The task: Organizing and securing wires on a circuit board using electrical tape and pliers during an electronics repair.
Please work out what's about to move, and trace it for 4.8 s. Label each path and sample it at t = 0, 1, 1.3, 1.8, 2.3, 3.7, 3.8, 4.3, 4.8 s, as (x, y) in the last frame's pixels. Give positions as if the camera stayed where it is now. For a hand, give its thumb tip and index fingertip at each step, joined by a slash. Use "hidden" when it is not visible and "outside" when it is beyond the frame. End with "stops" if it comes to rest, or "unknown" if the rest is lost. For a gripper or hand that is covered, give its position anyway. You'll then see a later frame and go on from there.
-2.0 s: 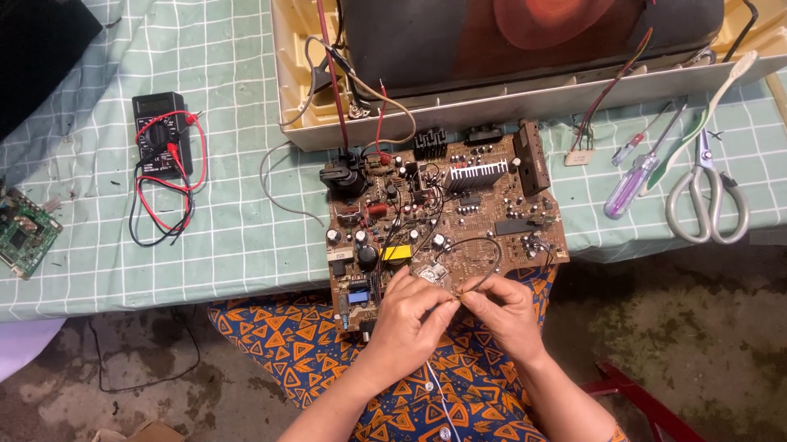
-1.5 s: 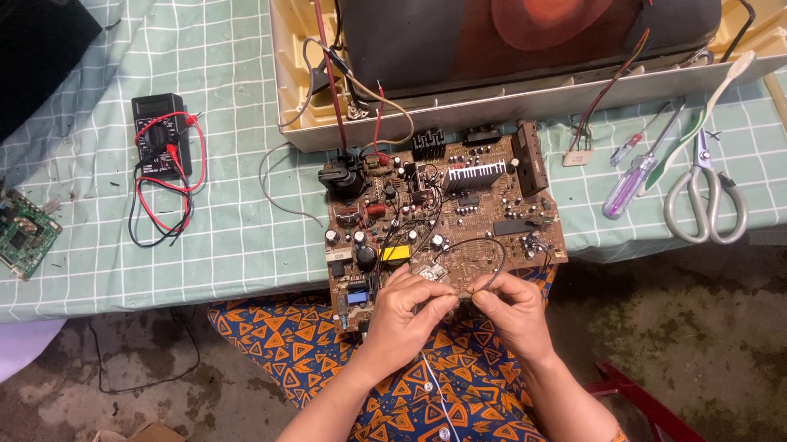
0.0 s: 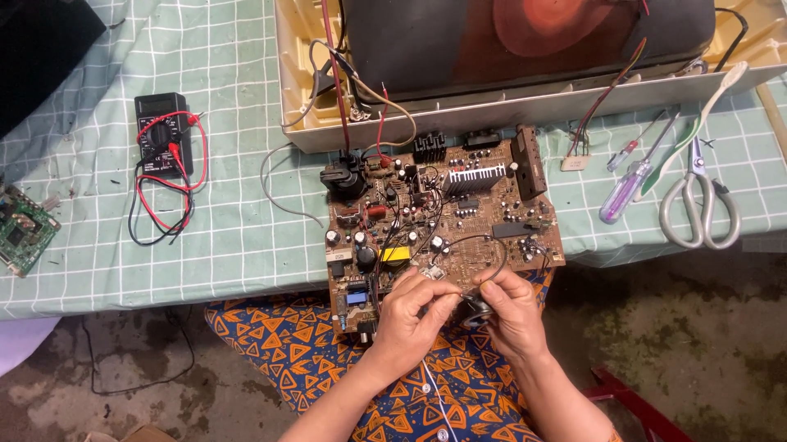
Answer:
black electrical tape roll: (473, 309) (469, 314) (465, 312) (520, 291) (593, 223) (578, 226) stops
thin black looped wire: (502, 246) (497, 247) (493, 239) (502, 216) (510, 212) (489, 241) (489, 241) stops
right hand: (483, 286)/(478, 280) (473, 296)/(468, 287) (470, 300)/(470, 292) (554, 279)/(523, 281) (576, 233)/(585, 227) (470, 298)/(474, 288) (468, 295)/(470, 282) (480, 282)/(477, 274) (466, 294)/(464, 286)

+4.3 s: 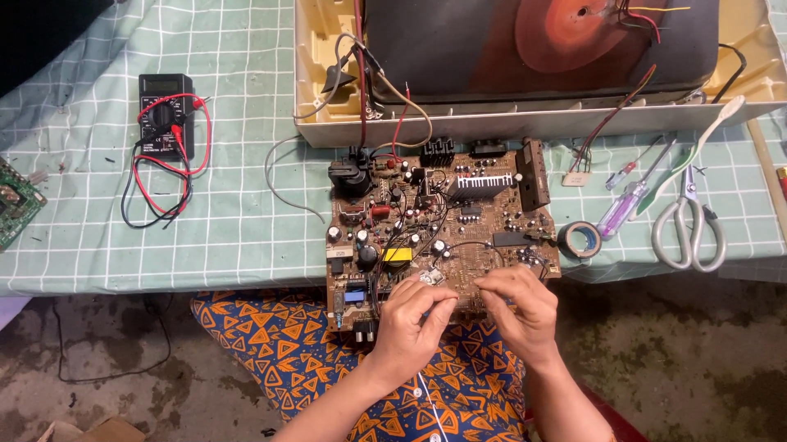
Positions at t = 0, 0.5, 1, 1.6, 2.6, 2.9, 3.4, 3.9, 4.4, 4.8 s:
left hand: (455, 302)/(457, 298) (455, 300)/(459, 287) (454, 302)/(454, 289) (454, 300)/(454, 287) (458, 309)/(445, 317) (467, 312)/(449, 323) (465, 313)/(459, 315) (463, 313)/(462, 305) stops
right hand: (482, 290)/(480, 282) (468, 301)/(467, 294) (461, 299)/(462, 295) (457, 304)/(458, 297) (456, 310)/(460, 302) (456, 315)/(459, 304) (467, 304)/(469, 301) (469, 303)/(470, 295) (475, 305)/(478, 295) (475, 307)/(476, 288)

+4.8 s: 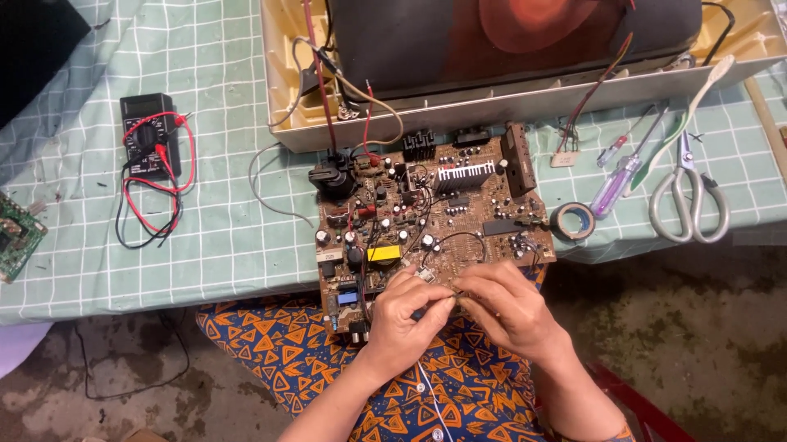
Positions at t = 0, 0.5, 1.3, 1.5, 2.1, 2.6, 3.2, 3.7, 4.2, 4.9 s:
left hand: (454, 302)/(455, 300) (461, 305)/(461, 301) (463, 311)/(472, 294) (461, 311)/(467, 295) (456, 307)/(463, 297) (450, 305)/(457, 296) (459, 311)/(454, 298) (435, 305)/(439, 309) (448, 307)/(446, 306) (450, 312)/(453, 298)
right hand: (461, 299)/(460, 280) (467, 296)/(467, 287) (503, 283)/(505, 267) (502, 292)/(503, 276) (474, 299)/(471, 290) (469, 297)/(469, 292) (466, 305)/(467, 292) (460, 305)/(461, 293) stops

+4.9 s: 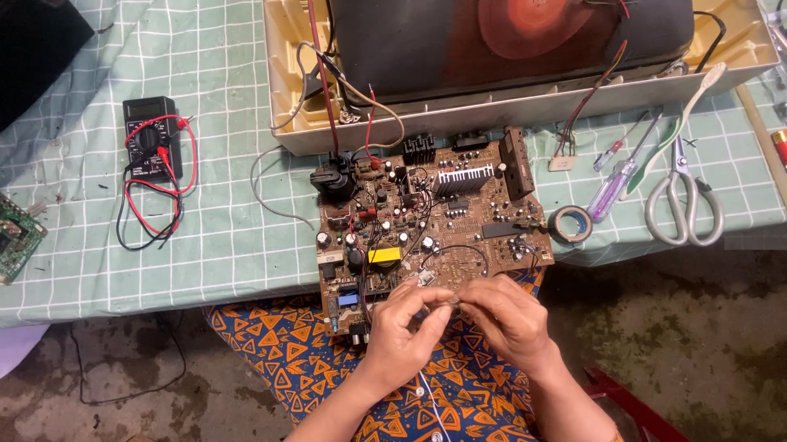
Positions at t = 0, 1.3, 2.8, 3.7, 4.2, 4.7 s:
left hand: (450, 311)/(453, 297) (449, 304)/(454, 293) (457, 308)/(457, 301) (465, 309)/(455, 273) (455, 298)/(457, 291) (445, 291)/(442, 287)
right hand: (459, 304)/(462, 296) (461, 298)/(459, 286) (472, 316)/(473, 283) (475, 290)/(476, 279) (472, 291)/(471, 293) (468, 292)/(469, 291)

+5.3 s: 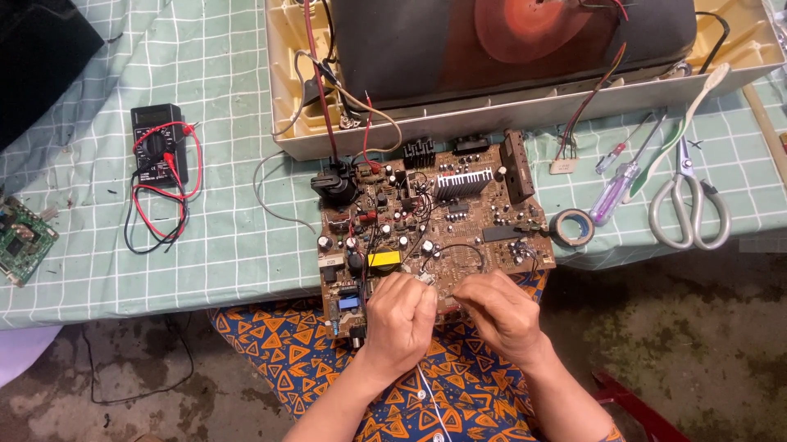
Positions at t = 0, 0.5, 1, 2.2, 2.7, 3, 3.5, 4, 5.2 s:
left hand: (430, 290)/(424, 312) (445, 292)/(438, 306) (438, 297)/(442, 288) (451, 297)/(446, 278) (454, 292)/(444, 280) (453, 293)/(445, 289) (448, 288)/(446, 286) (443, 285)/(440, 287) (461, 306)/(462, 306)

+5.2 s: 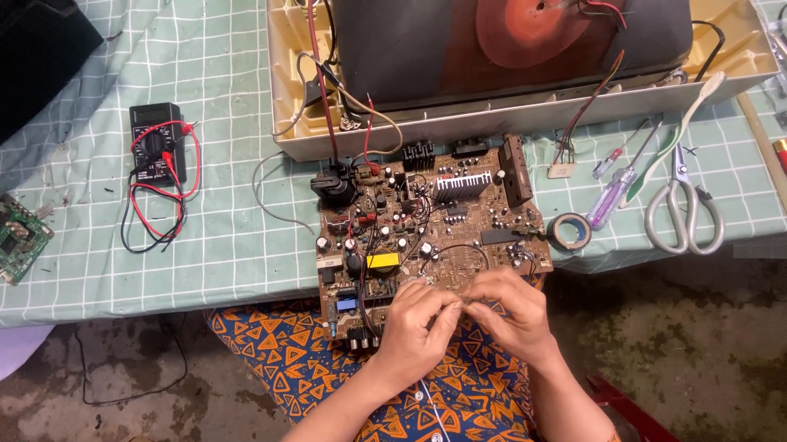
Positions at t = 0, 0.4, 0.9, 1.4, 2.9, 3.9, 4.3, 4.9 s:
thin black looped wire: (482, 252) (480, 248) (474, 246) (471, 244) (479, 248) (478, 233) (478, 233) (467, 233)
left hand: (461, 306)/(462, 307) (460, 305)/(461, 309) (467, 309)/(465, 308) (462, 306)/(460, 304) (459, 306)/(460, 311) (455, 293)/(463, 286) (456, 292)/(458, 302) (455, 290)/(459, 293)
right hand: (467, 306)/(468, 294) (472, 307)/(470, 299) (468, 299)/(469, 303) (463, 297)/(462, 295) (475, 305)/(462, 291) (470, 282)/(473, 280) (466, 282)/(467, 275) (539, 244)/(548, 225)

